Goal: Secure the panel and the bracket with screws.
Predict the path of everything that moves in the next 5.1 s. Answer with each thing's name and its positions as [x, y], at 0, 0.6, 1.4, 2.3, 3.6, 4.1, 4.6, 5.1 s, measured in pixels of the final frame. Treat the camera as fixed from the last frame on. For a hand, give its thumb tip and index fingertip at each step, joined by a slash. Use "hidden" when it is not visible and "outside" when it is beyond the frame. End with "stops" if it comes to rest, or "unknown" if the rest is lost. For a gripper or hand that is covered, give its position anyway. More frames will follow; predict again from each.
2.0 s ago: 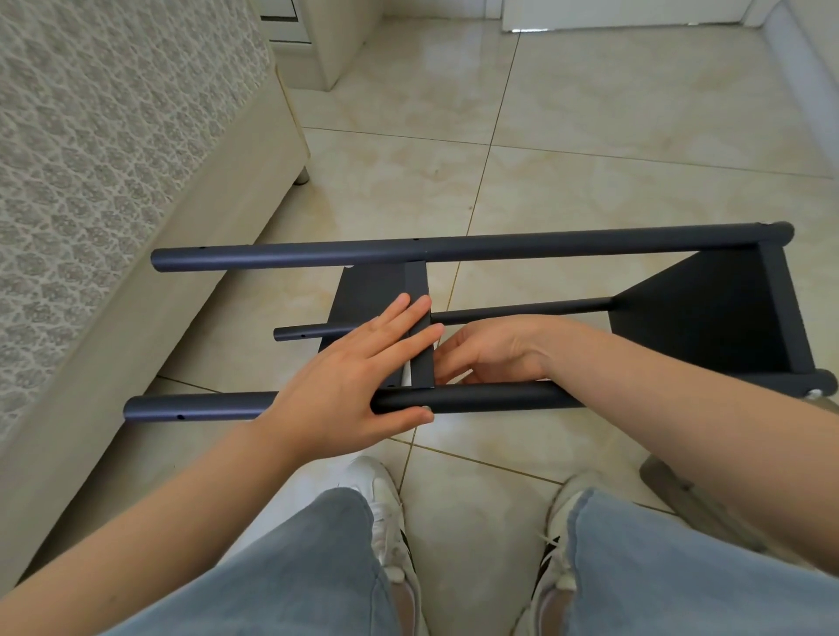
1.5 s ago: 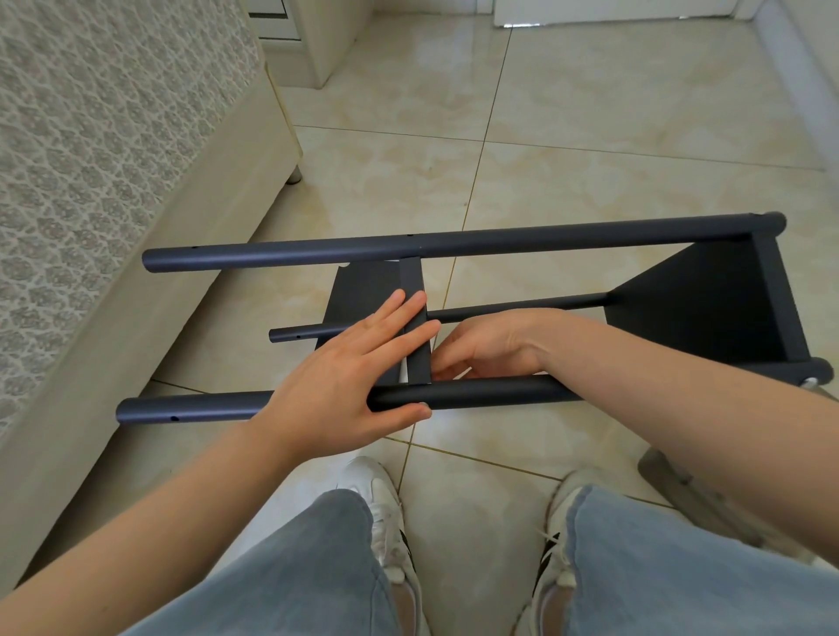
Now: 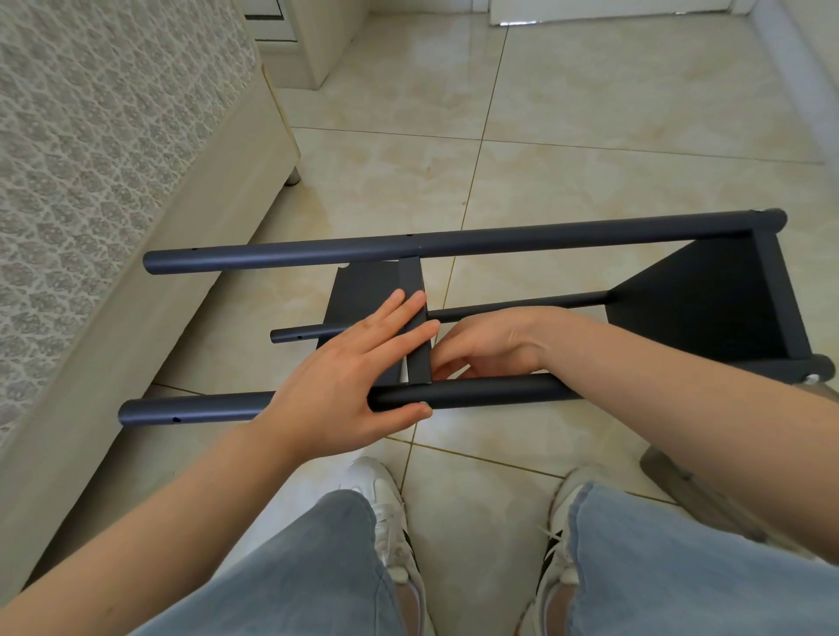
left hand: [432, 404]/[438, 316] [433, 410]/[438, 320] [433, 415]/[437, 323] [433, 417]/[436, 327] [433, 415]/[436, 324] [433, 416]/[436, 326] [432, 409]/[438, 317] [408, 397]/[419, 335]
right hand: [423, 375]/[410, 385] [424, 382]/[416, 392] [424, 383]/[414, 394] [422, 387]/[415, 397] [424, 384]/[416, 392] [421, 384]/[409, 393] [430, 370]/[427, 387] [459, 384]/[439, 372]

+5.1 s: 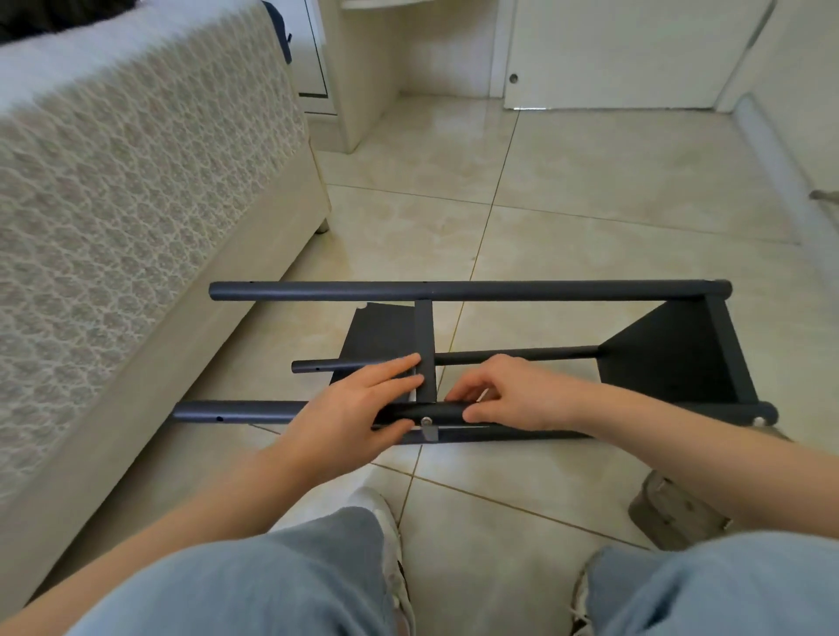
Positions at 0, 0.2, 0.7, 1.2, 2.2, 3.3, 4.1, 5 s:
black shelf rack with four poles: [427, 363] [425, 357] [425, 358] [425, 358] [462, 288] [553, 227] [555, 224] [533, 236]
left hand: [416, 419]/[428, 366] [383, 409]/[398, 381] [353, 386]/[374, 400] [366, 387]/[374, 391] [431, 226]/[425, 228] [539, 138]/[527, 111] [479, 195]/[485, 153] [437, 256]/[417, 300]
right hand: [459, 412]/[443, 401] [457, 395]/[437, 387] [460, 394]/[443, 391] [502, 393]/[482, 383] [574, 299]/[563, 285] [701, 189]/[735, 166] [657, 259]/[661, 204] [618, 260]/[610, 227]

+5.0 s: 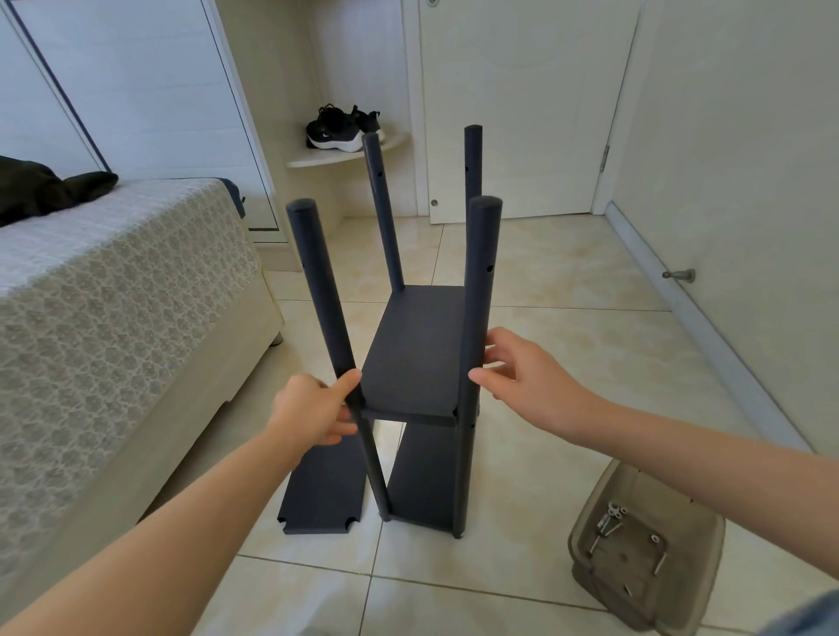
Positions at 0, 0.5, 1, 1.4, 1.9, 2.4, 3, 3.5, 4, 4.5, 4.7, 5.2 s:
black shelf rack with four poles: [419, 351] [424, 351] [421, 351] [427, 350] [441, 350] stops
translucent brown plastic hardware bin: [645, 547] [645, 547] [645, 547] [645, 547] [645, 547] [646, 537] [589, 528] [565, 539] stops
left hand: [356, 372]/[345, 406] [428, 410]/[441, 421] [447, 408]/[445, 400] [479, 422]/[455, 403] [496, 417]/[474, 405] [487, 416]/[474, 403] [485, 414]/[472, 402] stops
right hand: [470, 364]/[464, 342] [478, 362]/[473, 342] [471, 365]/[468, 347] [482, 359]/[475, 338] [538, 391]/[538, 385] [564, 533]/[608, 528] [526, 566]/[540, 545] [552, 552]/[561, 570] [566, 583]/[563, 579] [567, 576]/[559, 570] [567, 576]/[557, 567] [527, 515]/[532, 517]

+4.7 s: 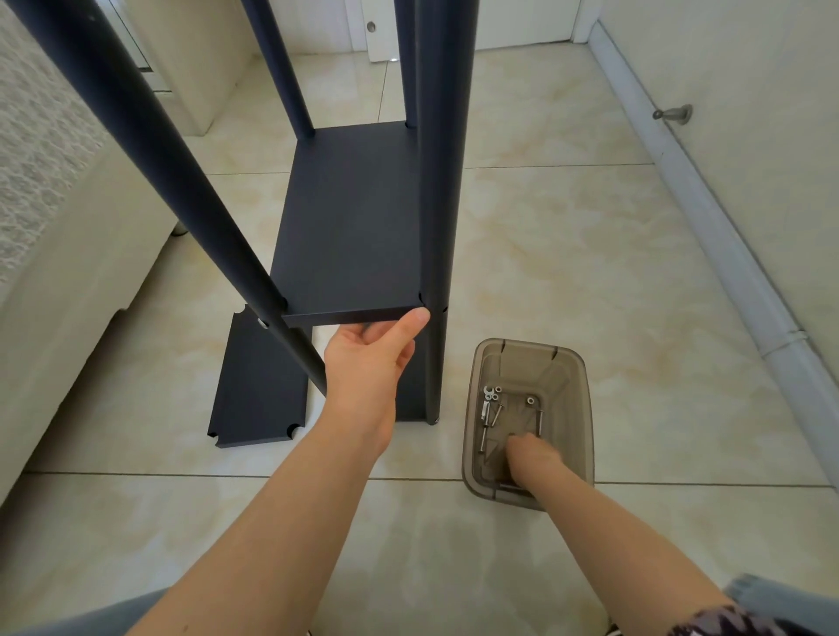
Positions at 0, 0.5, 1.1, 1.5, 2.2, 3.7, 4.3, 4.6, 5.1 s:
silver screw: hidden hidden [464, 309] [456, 321] [459, 318] [448, 315] [452, 310] stops
left hand: [421, 311]/[403, 297] [423, 311]/[402, 293] [426, 311]/[404, 293] [407, 299]/[396, 286] [404, 298]/[392, 284] [407, 293]/[391, 283] [408, 292]/[397, 281] stops
right hand: [526, 458]/[517, 448] [486, 409]/[491, 410] [479, 306]/[473, 308] [463, 333]/[471, 321] [458, 332]/[470, 322] [441, 317]/[454, 322] [447, 316]/[461, 318] [446, 318]/[463, 319] [442, 316]/[464, 310]

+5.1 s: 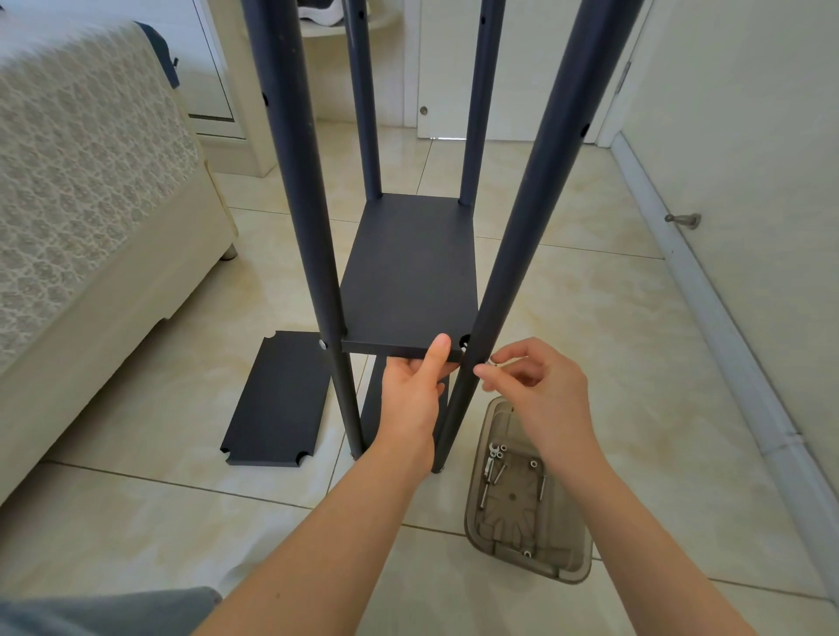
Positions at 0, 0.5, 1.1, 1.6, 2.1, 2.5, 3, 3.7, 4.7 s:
left hand: [445, 336]/[439, 332] [447, 337]/[438, 333] [445, 337]/[441, 331] [450, 336]/[446, 326] [447, 344]/[441, 337] [445, 341]/[434, 340] [443, 343]/[430, 345] [486, 373]/[458, 331] [474, 360]/[456, 319]
right hand: [475, 366]/[494, 364] [483, 364]/[493, 340] [484, 361]/[473, 331] [485, 366]/[466, 332] [471, 366]/[462, 334] [471, 366]/[458, 333] [464, 367]/[454, 315] [474, 369]/[450, 337] [458, 315]/[444, 333]

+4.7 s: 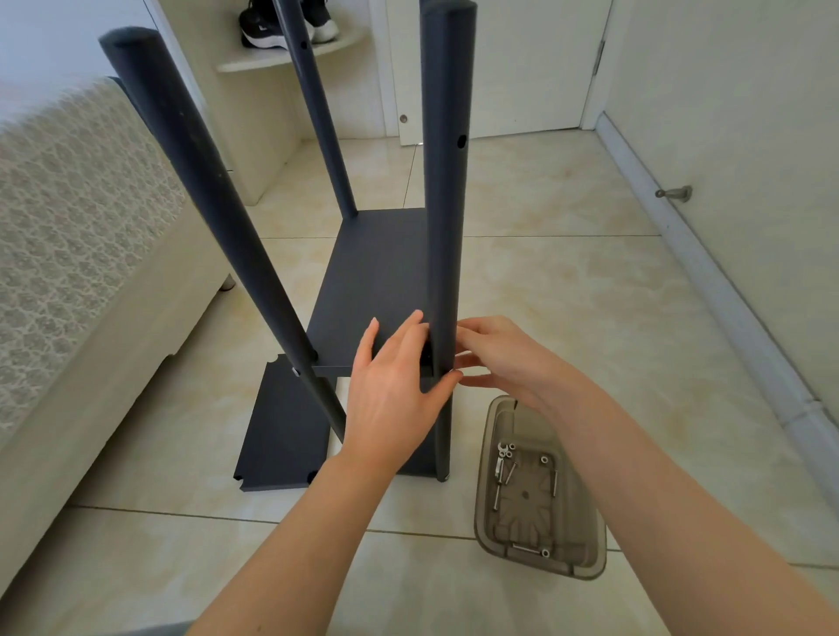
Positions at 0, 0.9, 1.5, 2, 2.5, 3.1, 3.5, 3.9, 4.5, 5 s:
black shelf rack with four poles: [380, 288] [384, 291] [389, 292] [391, 288] [391, 288] [392, 290] [393, 290] [388, 290] [346, 287] [266, 299]
small silver nut: hidden hidden hidden hidden hidden [525, 455] [568, 449] [509, 399] hidden hidden
left hand: [457, 366]/[434, 328] [453, 366]/[424, 336] [451, 365]/[430, 352] [452, 365]/[430, 343] [452, 363]/[433, 350] [460, 361]/[439, 342] [463, 362]/[455, 335] [464, 362]/[443, 329] [429, 343]/[406, 317] [320, 326]/[296, 302]
right hand: [436, 323]/[426, 342] [514, 454]/[517, 467] [508, 462]/[504, 450] [507, 457]/[506, 446] [508, 453]/[506, 450] [529, 457]/[530, 457] [574, 451]/[571, 450] [507, 400]/[508, 399] [437, 350]/[433, 365] [368, 331]/[370, 339]

